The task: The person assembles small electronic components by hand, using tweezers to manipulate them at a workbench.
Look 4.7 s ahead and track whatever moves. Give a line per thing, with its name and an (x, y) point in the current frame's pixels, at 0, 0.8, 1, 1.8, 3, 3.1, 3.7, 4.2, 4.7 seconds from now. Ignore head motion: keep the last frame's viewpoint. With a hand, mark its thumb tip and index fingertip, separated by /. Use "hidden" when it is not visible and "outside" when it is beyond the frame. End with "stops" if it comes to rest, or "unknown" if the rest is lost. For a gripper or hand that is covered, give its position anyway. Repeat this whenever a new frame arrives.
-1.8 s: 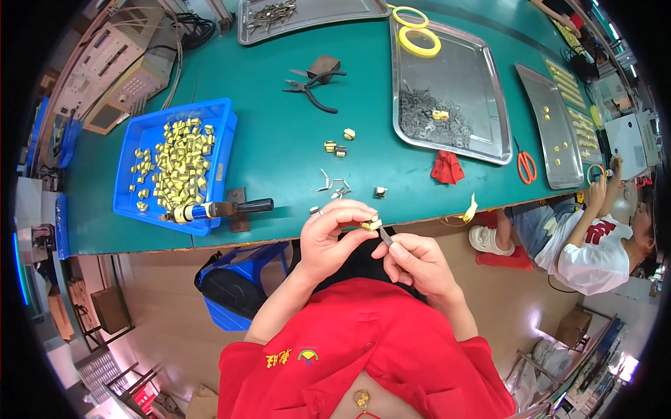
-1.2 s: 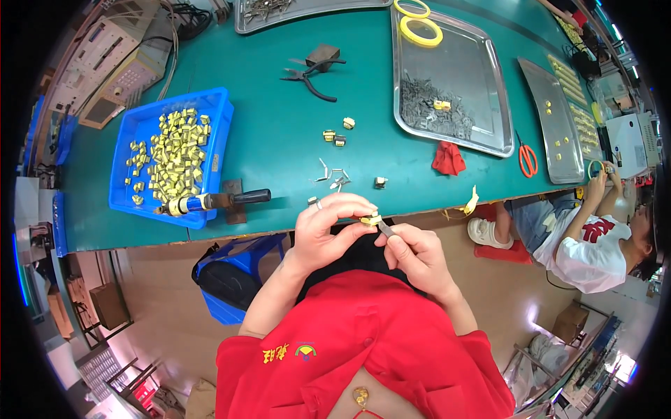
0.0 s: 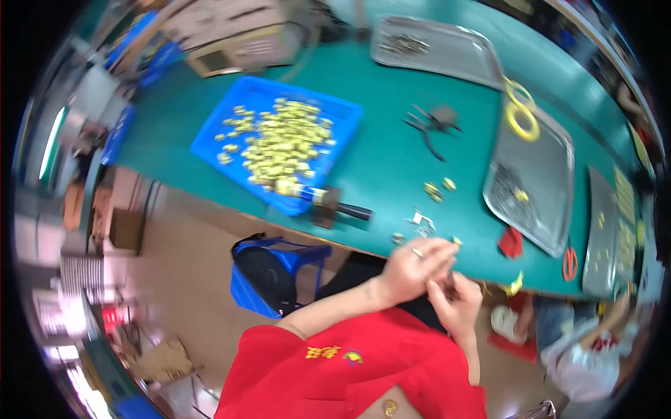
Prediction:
metal tweezers: (450, 285) hidden hidden (488, 313) (488, 254) (478, 250) (439, 231) (431, 206) (466, 195)
small yellow-taped transformer: hidden (462, 255) (459, 257) (441, 267) (389, 254) (388, 252) (406, 233) (414, 230) (422, 227)
small yellow-taped transformer: (456, 242) (456, 242) (456, 242) (456, 242) (456, 242) (456, 242) (438, 239) (440, 233) (443, 227)
strip of yellow tape: hidden (456, 273) (468, 270) (467, 295) hidden hidden hidden hidden hidden
left hand: (447, 261)/(455, 247) (463, 255)/(470, 235) (462, 266)/(473, 249) (433, 267)/(442, 255) (386, 263)/(388, 246) (386, 260)/(387, 243) (403, 243)/(406, 226) (403, 243)/(406, 228) (420, 238)/(421, 219)
right hand: (429, 281)/(438, 285) (459, 285)/(463, 279) (476, 279)/(477, 275) (478, 315)/(477, 316) (479, 265)/(489, 254) (467, 261)/(479, 245) (424, 244)/(437, 229) (415, 215)/(429, 203) (452, 205)/(460, 193)

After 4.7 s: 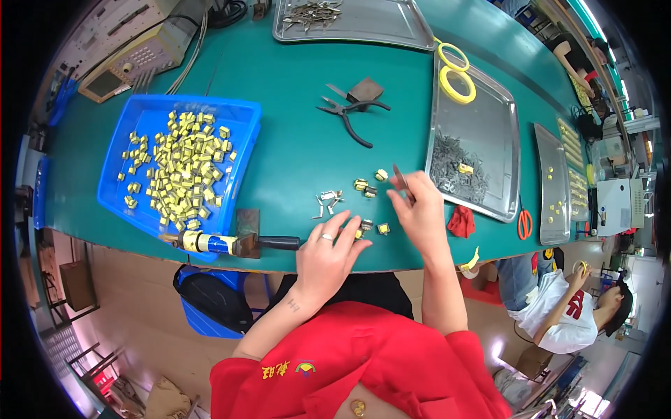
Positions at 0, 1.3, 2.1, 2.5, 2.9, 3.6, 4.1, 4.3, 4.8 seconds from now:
metal tweezers: (403, 182) (374, 296) (378, 293) (424, 249) (404, 263) (372, 298) (470, 263) (479, 254) (464, 224)
small yellow-taped transformer: (382, 175) (363, 282) (368, 288) (339, 275) hidden hidden (342, 228) (340, 229) (348, 228)
left hand: (360, 241)/(356, 222) (352, 281)/(356, 265) (365, 293)/(362, 278) (332, 273)/(332, 262) (368, 274)/(379, 273) (371, 243)/(379, 231) (335, 231)/(334, 217) (331, 233)/(330, 220) (341, 233)/(342, 218)
right hand: (388, 196)/(395, 181) (383, 303)/(368, 310) (385, 298)/(370, 310) (414, 263)/(402, 269) (387, 271)/(381, 272) (363, 306)/(362, 300) (457, 264)/(454, 267) (464, 255)/(465, 255) (446, 231)/(448, 227)

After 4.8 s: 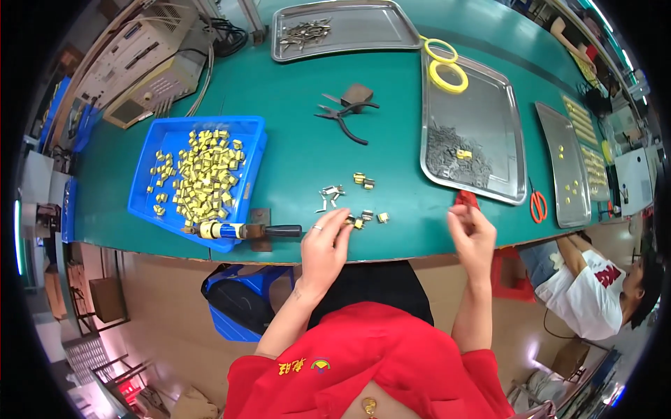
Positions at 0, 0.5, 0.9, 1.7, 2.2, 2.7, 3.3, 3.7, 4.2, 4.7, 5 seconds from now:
metal tweezers: (467, 208) (367, 160) (370, 195) (375, 281) (376, 277) (380, 270) (400, 252) (385, 275) (373, 287) (454, 275) (494, 265)
small yellow-taped transformer: (359, 178) (360, 175) (372, 259) (359, 269) (360, 269) (367, 263) (376, 263) (371, 253) (359, 244) (342, 236) (345, 233)
strip of yellow tape: hidden hidden hidden hidden hidden hidden hidden (362, 262) (353, 263) (428, 267) (474, 252)
left hand: (346, 227)/(344, 212) (342, 241)/(342, 225) (376, 268)/(380, 243) (352, 271)/(356, 253) (360, 274)/(356, 257) (367, 267)/(364, 253) (372, 265)/(372, 257) (374, 256)/(372, 241) (362, 241)/(356, 225) (340, 238)/(339, 223) (340, 236)/(340, 220)
right hand: (449, 217)/(451, 213) (365, 186)/(368, 169) (382, 266)/(381, 252) (385, 288)/(370, 298) (385, 284)/(372, 298) (387, 275)/(374, 291) (385, 264)/(381, 254) (364, 279)/(371, 273) (358, 283)/(360, 279) (440, 267)/(442, 267) (482, 253)/(482, 256)

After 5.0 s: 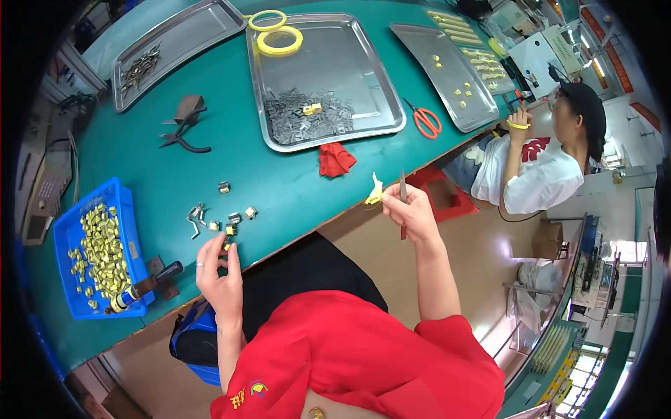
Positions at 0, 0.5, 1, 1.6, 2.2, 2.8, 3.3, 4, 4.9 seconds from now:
metal tweezers: (404, 201) (399, 184) (394, 166) (350, 131) (249, 72) (393, 86) (386, 95) (337, 88) (328, 92)
red cloth: (335, 160) (335, 160) (335, 160) (327, 142) (222, 96) (216, 98) stops
steel tray of dark ferrite cores: (323, 81) (323, 81) (323, 81) (323, 81) (323, 81) (324, 78) (316, 84) (298, 90) (298, 90)
left hand: (230, 248)/(222, 234) (230, 249)/(222, 234) (235, 247)/(226, 231) (232, 256)/(222, 244) (228, 252)/(220, 241) (227, 253)/(219, 243) (222, 249)/(218, 239) (220, 254)/(217, 243) (244, 243)/(225, 222)
right hand: (384, 195)/(385, 198) (378, 186)/(382, 186) (371, 172)/(375, 166) (331, 151)/(337, 144) (239, 89)/(256, 83) (382, 88)/(397, 90) (379, 94)/(390, 99) (338, 85)/(338, 80) (260, 224)/(246, 205)

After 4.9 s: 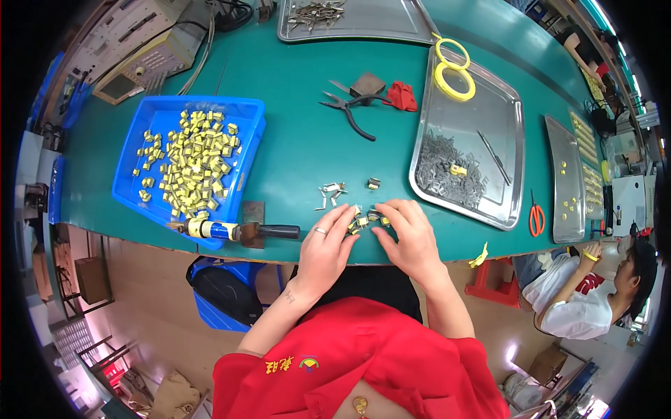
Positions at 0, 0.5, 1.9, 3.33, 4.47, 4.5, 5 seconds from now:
black pliers: (352, 108) (352, 108) (466, 265) (420, 279) (402, 278) stops
small yellow-taped transformer: (385, 221) (395, 229) (395, 229) (376, 256) (385, 273) stops
left hand: (354, 238)/(352, 211) (343, 238)/(344, 221) (348, 239)/(349, 219) (367, 260)/(376, 237) (381, 280)/(382, 259) (382, 281)/(384, 261) (385, 285)/(389, 268)
right hand: (381, 231)/(382, 210) (442, 211)/(444, 205) (457, 280)/(440, 245) (412, 280)/(409, 268) (407, 283)/(407, 266) stops

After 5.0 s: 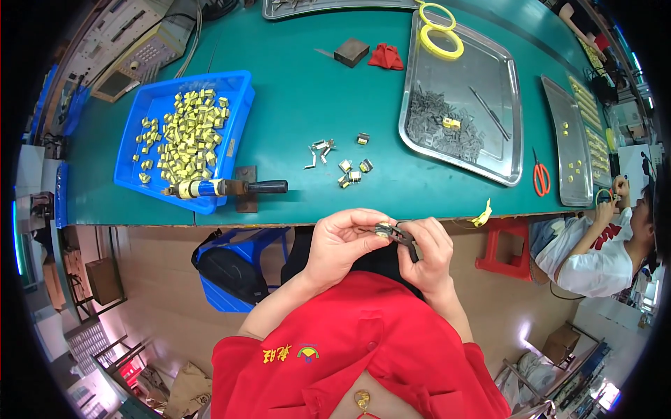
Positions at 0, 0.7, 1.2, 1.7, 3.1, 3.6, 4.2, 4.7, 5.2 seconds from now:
black pliers: (401, 237) (413, 217) (403, 215) (403, 218) (401, 215) (403, 212) (407, 218) (417, 201) (400, 212)
small yellow-taped transformer: (383, 229) (375, 203) (373, 203) (375, 210) (373, 211) (377, 206) (375, 215) (362, 189) (365, 192)
left hand: (382, 241)/(383, 222) (375, 215)/(376, 191) (369, 216)/(371, 188) (374, 219)/(377, 194) (368, 217)/(376, 198) (372, 214)/(378, 193) (370, 221)/(376, 204) (357, 195)/(363, 176) (357, 198)/(363, 179)
right hand: (405, 237)/(405, 227) (410, 217)/(412, 203) (413, 221)/(412, 194) (412, 223)/(410, 204) (410, 218)/(409, 205) (406, 218)/(404, 204) (411, 221)/(413, 210) (412, 209)/(416, 200) (403, 217)/(406, 202)

